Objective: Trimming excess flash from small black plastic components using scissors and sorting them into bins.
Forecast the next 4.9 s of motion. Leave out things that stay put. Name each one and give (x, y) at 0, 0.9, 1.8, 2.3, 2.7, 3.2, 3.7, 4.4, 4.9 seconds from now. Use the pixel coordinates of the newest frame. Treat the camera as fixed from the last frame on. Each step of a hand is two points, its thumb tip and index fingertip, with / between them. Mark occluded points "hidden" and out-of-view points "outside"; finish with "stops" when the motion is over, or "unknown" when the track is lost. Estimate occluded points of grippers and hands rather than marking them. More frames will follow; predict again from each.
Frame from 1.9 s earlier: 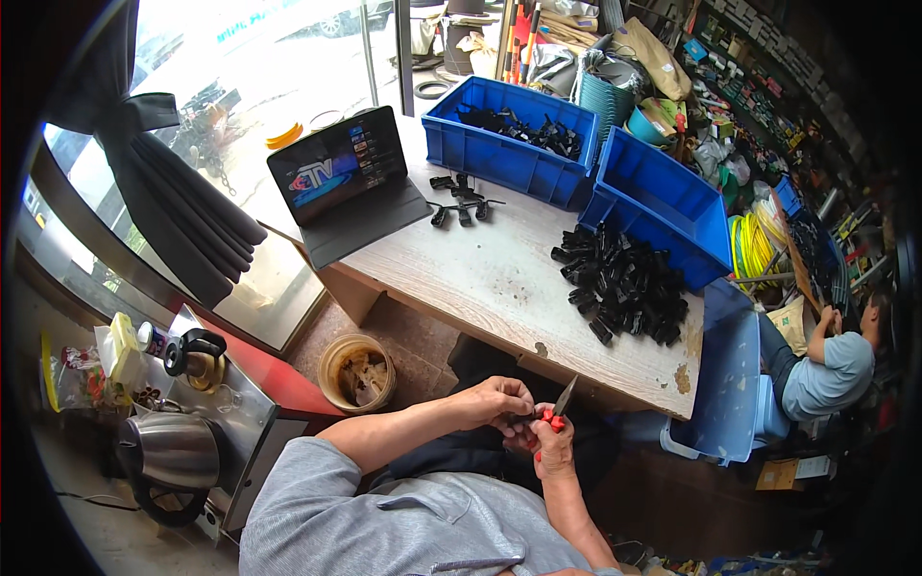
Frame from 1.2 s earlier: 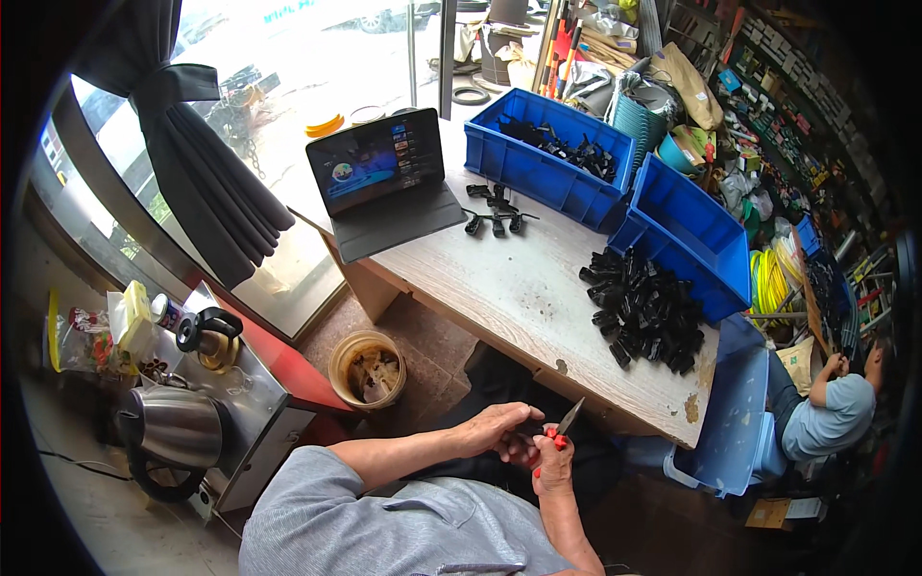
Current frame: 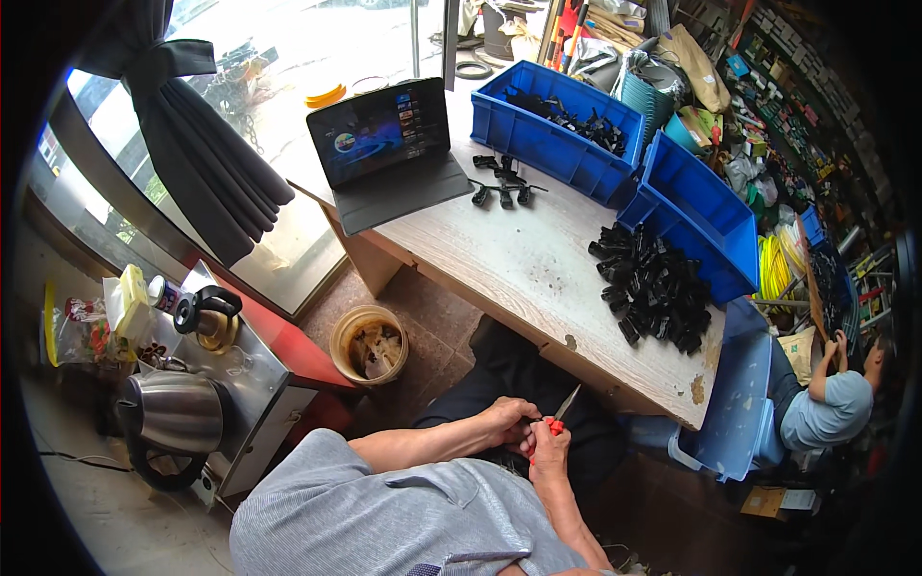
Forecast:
red-handled pliers: (558, 420) (574, 403) (545, 407) (540, 407) (537, 406) (536, 408) (541, 415) stops
small black plastic part: (526, 423) (533, 412) (538, 364) (541, 361) (540, 362) (539, 364) (544, 369) (544, 354) hidden
left hand: (537, 411)/(536, 418) (530, 425)/(548, 397) (537, 372)/(537, 361) (543, 370)/(541, 358) (541, 369)/(539, 359) (541, 371)/(539, 362) (544, 377)/(544, 369) (535, 357)/(537, 357) (644, 290)/(641, 291)
right hand: (535, 420)/(535, 427) (557, 399)/(553, 402) (528, 415)/(524, 406) (523, 414)/(521, 402) (523, 418)/(519, 401) (520, 420)/(519, 404) (523, 420)/(520, 422) (532, 423)/(527, 415) (534, 422)/(530, 413)

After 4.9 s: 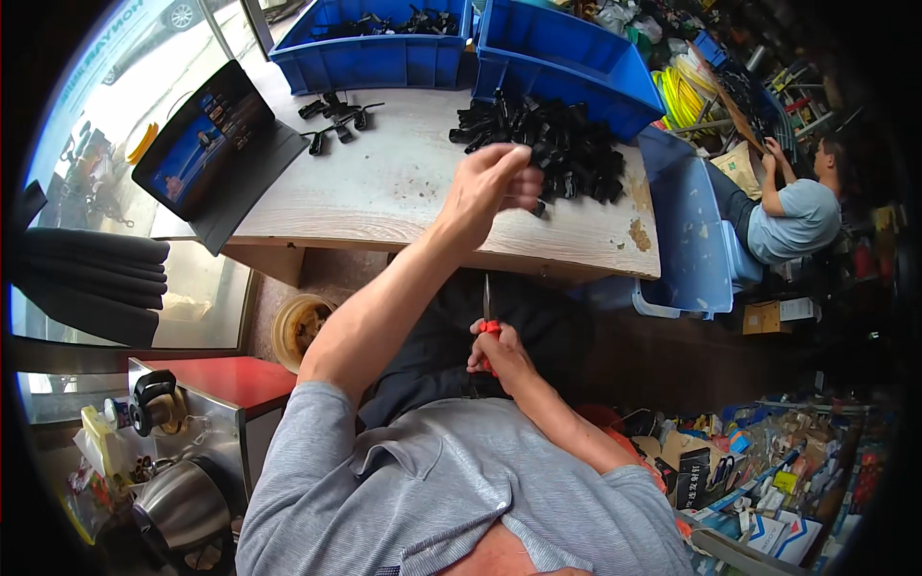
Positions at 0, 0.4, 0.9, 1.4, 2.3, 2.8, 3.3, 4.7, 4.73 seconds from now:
red-handled pliers: (488, 321) (499, 319) (493, 322) (499, 312) (504, 311) (509, 306) (502, 310) stops
small black plastic part: (317, 143) (317, 143) (322, 141) (397, 214) (472, 310) (478, 310) (479, 321) (473, 332) (473, 331)
left hand: (520, 154)/(522, 157) (470, 160)/(468, 151) (324, 148)/(316, 141) (391, 226)/(386, 209) (473, 291)/(474, 281) (470, 294)/(475, 290) (478, 307)/(481, 318) stops
right hand: (480, 337)/(473, 329) (488, 334)/(481, 332) (481, 334)/(478, 334) (481, 322)/(481, 326) (486, 313)/(489, 324) (486, 314)/(490, 307) (485, 323)/(485, 320) (478, 324)/(483, 330) (478, 322)/(484, 329)

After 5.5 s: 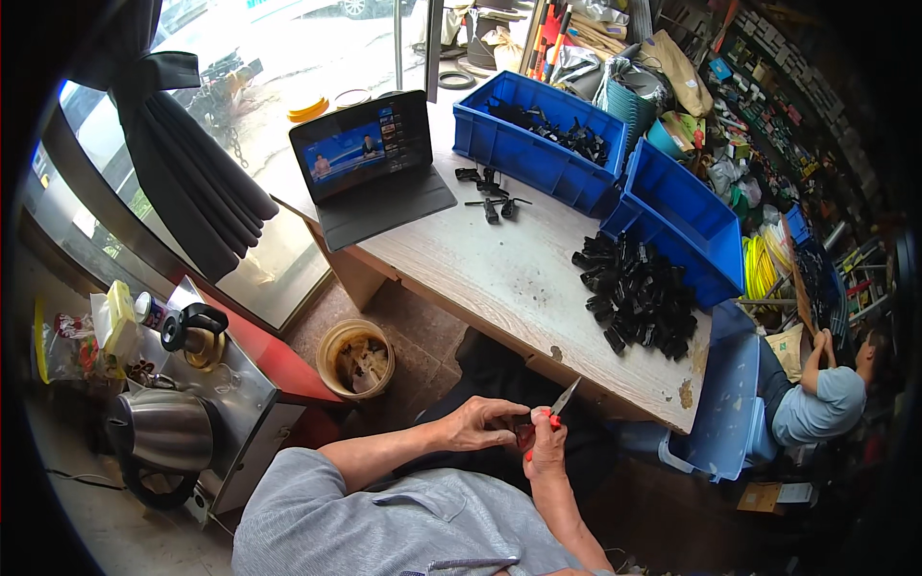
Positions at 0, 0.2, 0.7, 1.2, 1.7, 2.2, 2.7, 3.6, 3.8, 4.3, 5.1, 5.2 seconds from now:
red-handled pliers: (553, 415) (549, 417) (543, 411) (523, 414) (522, 416) (525, 421) (540, 423) (537, 423) (539, 423) (569, 414) (540, 429) (538, 428)
small black plastic part: (519, 420) (515, 428) (518, 375) (524, 370) (525, 370) (529, 379) (628, 287) hidden hidden hidden hidden hidden
small black plastic part: (491, 213) (491, 213) (491, 213) (491, 213) (491, 213) (491, 213) (491, 213) (514, 245) (518, 261) (540, 409) (509, 436) (508, 435)
left hand: (514, 437)/(531, 411) (515, 438)/(525, 417) (516, 385)/(518, 374) (520, 378)/(521, 366) (524, 379)/(524, 368) (528, 389)/(528, 376) (628, 298)/(624, 279) (499, 249)/(509, 234) (507, 266)/(514, 253) (534, 412)/(543, 395) (508, 417)/(524, 418) (507, 418)/(523, 419)
right hand: (537, 411)/(533, 412) (532, 415)/(529, 416) (526, 418)/(519, 421) (509, 424)/(506, 411) (508, 425)/(507, 410) (507, 429)/(502, 432) (524, 430)/(521, 427) (524, 427)/(520, 427) (524, 425)/(521, 428) (550, 408)/(546, 413) (518, 430)/(519, 433) (516, 431)/(518, 434)

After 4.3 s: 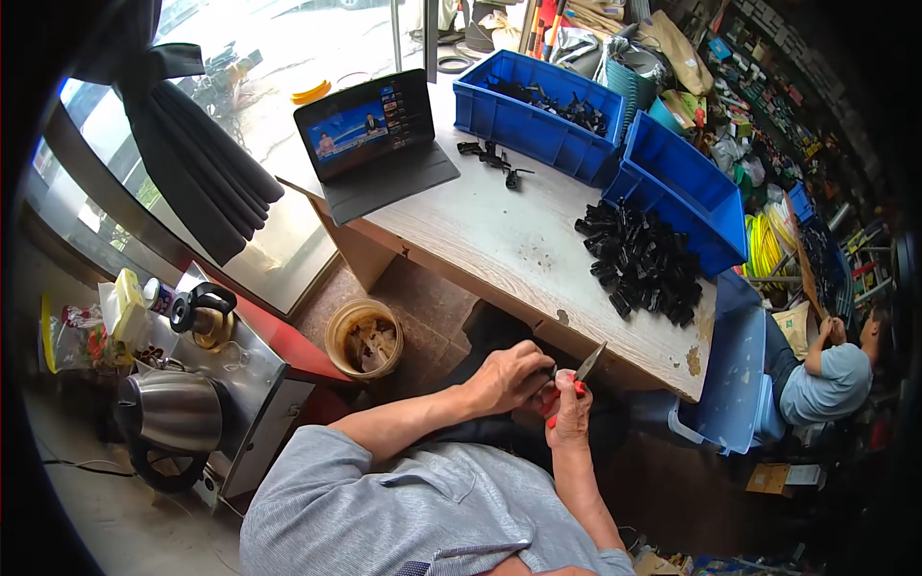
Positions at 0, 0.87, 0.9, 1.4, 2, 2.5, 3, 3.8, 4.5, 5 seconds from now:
red-handled pliers: (578, 380) (549, 396) (547, 396) (541, 391) (548, 394) (546, 385) (546, 392) (536, 394) (534, 395) (536, 401)
small black plastic part: (549, 374) (517, 405) (516, 405) (509, 398) (515, 397) (507, 387) (511, 396) (540, 349) (541, 346) (545, 355)
left hand: (543, 378)/(551, 361) (517, 385)/(533, 387) (516, 386)/(532, 388) (514, 387)/(515, 399) (524, 388)/(522, 400) (499, 397)/(522, 381) (507, 407)/(516, 383) (532, 358)/(534, 349) (537, 357)/(535, 348) (540, 365)/(538, 355)
right hand: (558, 374)/(555, 380) (528, 399)/(529, 402) (526, 399)/(527, 402) (519, 395)/(521, 397) (525, 395)/(527, 400) (527, 383)/(526, 392) (527, 388)/(526, 395) (522, 401)/(515, 394) (516, 402)/(515, 391) (518, 404)/(510, 412)

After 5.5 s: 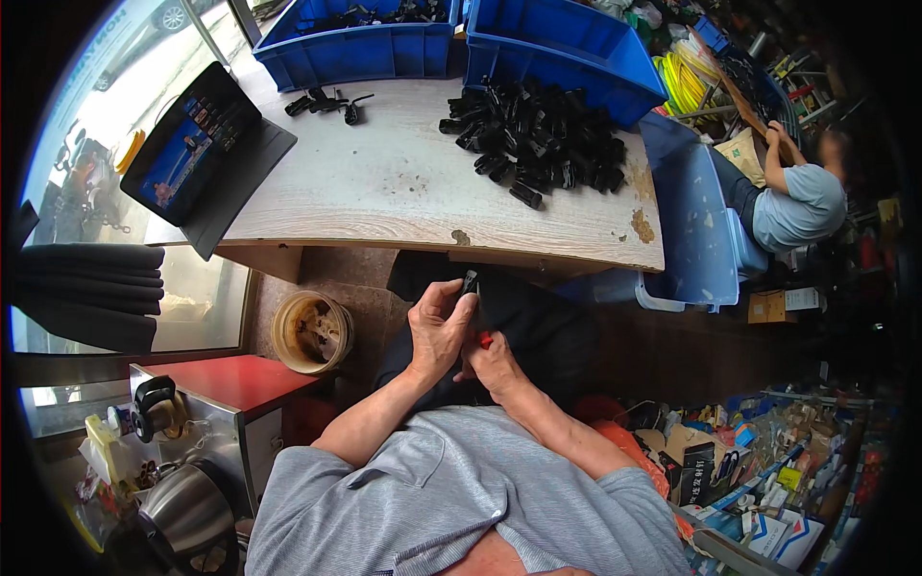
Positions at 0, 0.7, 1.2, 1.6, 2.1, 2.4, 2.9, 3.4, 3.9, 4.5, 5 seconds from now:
small black plastic part: (467, 283) (469, 283) (452, 272) (453, 278) (456, 286) (454, 292) (447, 298) (439, 304) (415, 304) hidden hidden
right hand: (462, 339)/(457, 347) (463, 340)/(460, 353) (472, 346)/(465, 346) (473, 346)/(468, 342) (469, 350)/(464, 340) (472, 351)/(463, 339) (473, 348)/(467, 343) stops

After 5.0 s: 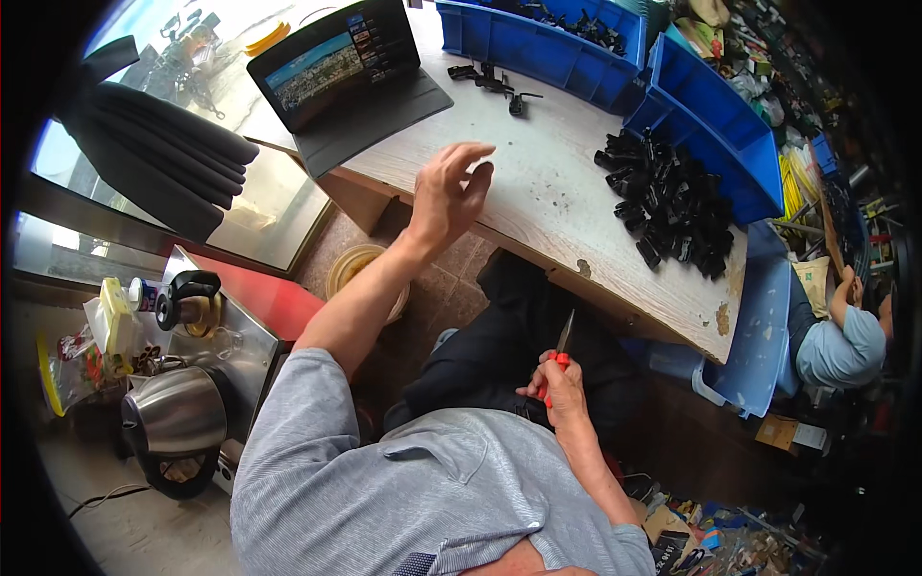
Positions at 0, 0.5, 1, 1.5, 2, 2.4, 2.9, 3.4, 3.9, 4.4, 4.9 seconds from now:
red-handled pliers: (559, 353) (563, 354) (576, 348) (583, 355) (581, 353) (579, 354) (575, 353) (573, 357) (580, 350) (571, 346) (555, 353)
small black plastic part: (517, 105) (526, 112) (569, 287) (569, 333) (551, 342) (549, 351) (546, 354) (540, 359) (543, 352) (532, 354) (529, 312)
left hand: (485, 167)/(491, 150) (530, 132)/(523, 122) (555, 294)/(561, 274) (558, 338)/(573, 321) (549, 322)/(553, 315) (553, 330)/(558, 326) (553, 342)/(547, 352) (552, 349)/(550, 359) (534, 362)/(552, 340) (533, 364)/(538, 343) (528, 318)/(531, 308)
right hand: (544, 357)/(539, 360) (548, 356)/(545, 363) (561, 345)/(551, 355) (566, 349)/(556, 353) (557, 352)/(561, 345) (556, 357)/(561, 347) (551, 356)/(554, 356) (550, 356)/(553, 361) (561, 346)/(558, 352) (550, 342)/(548, 350) (537, 362)/(533, 359)

